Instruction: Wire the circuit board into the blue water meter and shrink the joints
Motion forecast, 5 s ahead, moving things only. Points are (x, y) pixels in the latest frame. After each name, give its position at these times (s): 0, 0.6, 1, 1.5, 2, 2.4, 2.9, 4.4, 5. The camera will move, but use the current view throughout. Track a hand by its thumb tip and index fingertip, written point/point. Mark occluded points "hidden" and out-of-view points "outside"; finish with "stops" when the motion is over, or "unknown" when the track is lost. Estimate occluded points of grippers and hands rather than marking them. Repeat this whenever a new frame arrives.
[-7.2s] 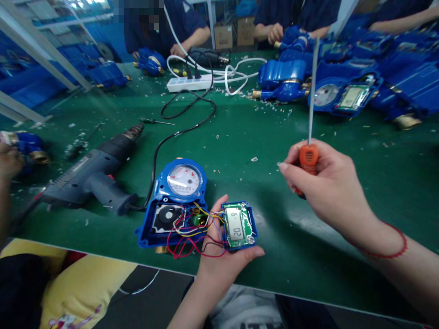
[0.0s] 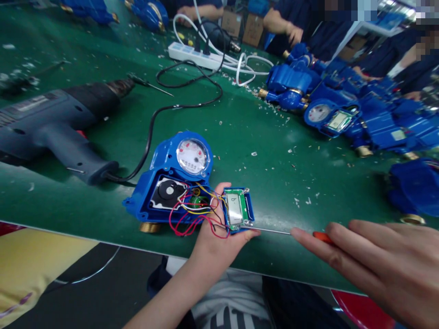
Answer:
orange-handled screwdriver: hidden (302, 231) (299, 232) (293, 231) (289, 228) (286, 228) (310, 195) (289, 215) (251, 221)

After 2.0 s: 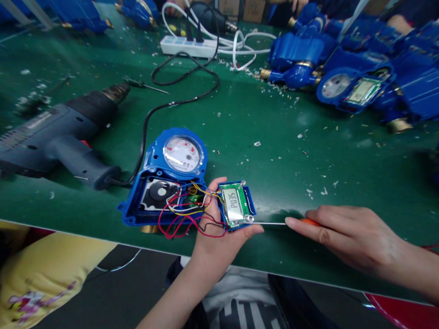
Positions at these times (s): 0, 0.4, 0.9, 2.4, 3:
orange-handled screwdriver: (298, 224) (294, 224) (321, 186) (295, 210) (250, 219)
right hand: (316, 231)/(287, 218) (312, 229)/(285, 218) (308, 200)/(312, 201) (287, 219)/(273, 227) (269, 236)/(268, 239)

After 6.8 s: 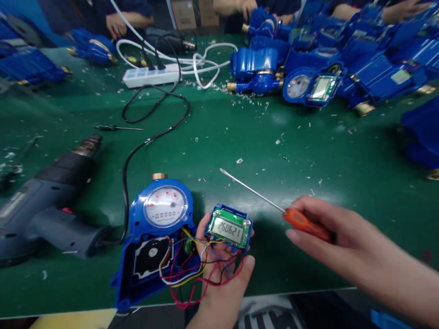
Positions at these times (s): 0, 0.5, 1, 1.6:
orange-handled screwdriver: (283, 212) (241, 195) (245, 172) (251, 186)
LCD circuit board in blue holder: (229, 229) (216, 210) (209, 191) (218, 196)
open blue water meter: (158, 236) (158, 236) (170, 235) (166, 233)
left hand: (252, 252)/(209, 216) outside/(215, 307) (208, 201)/(216, 164) (219, 180)/(220, 178)
right hand: (276, 238)/(297, 241) (235, 217)/(248, 218) (227, 195)/(236, 197) (232, 203)/(239, 207)

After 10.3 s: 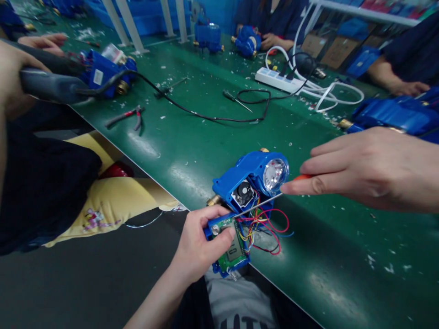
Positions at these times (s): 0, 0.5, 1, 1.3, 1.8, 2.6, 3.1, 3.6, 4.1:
orange-handled screwdriver: (287, 190) (286, 192) (337, 173) (249, 226) (226, 284) (227, 281) (238, 292) (248, 304) (251, 304)
LCD circuit board in blue holder: (227, 245) (228, 244) (227, 245) (240, 255) (235, 260) (232, 256) (233, 258) (232, 260) (232, 254)
left hand: (232, 228)/(232, 230) (234, 229)/(232, 229) (234, 227)/(230, 227) (242, 234)/(240, 230) (241, 258)/(245, 240) (240, 263)/(245, 234) (239, 257)/(243, 232) (235, 262)/(248, 240) (239, 255)/(238, 231)
right hand: (319, 209)/(282, 193) (320, 192)/(283, 194) (345, 185)/(321, 172) (263, 231)/(255, 239) (251, 261)/(239, 251) (248, 254)/(250, 250) (248, 259)/(258, 252) (249, 264)/(260, 260) (255, 261)/(256, 250)

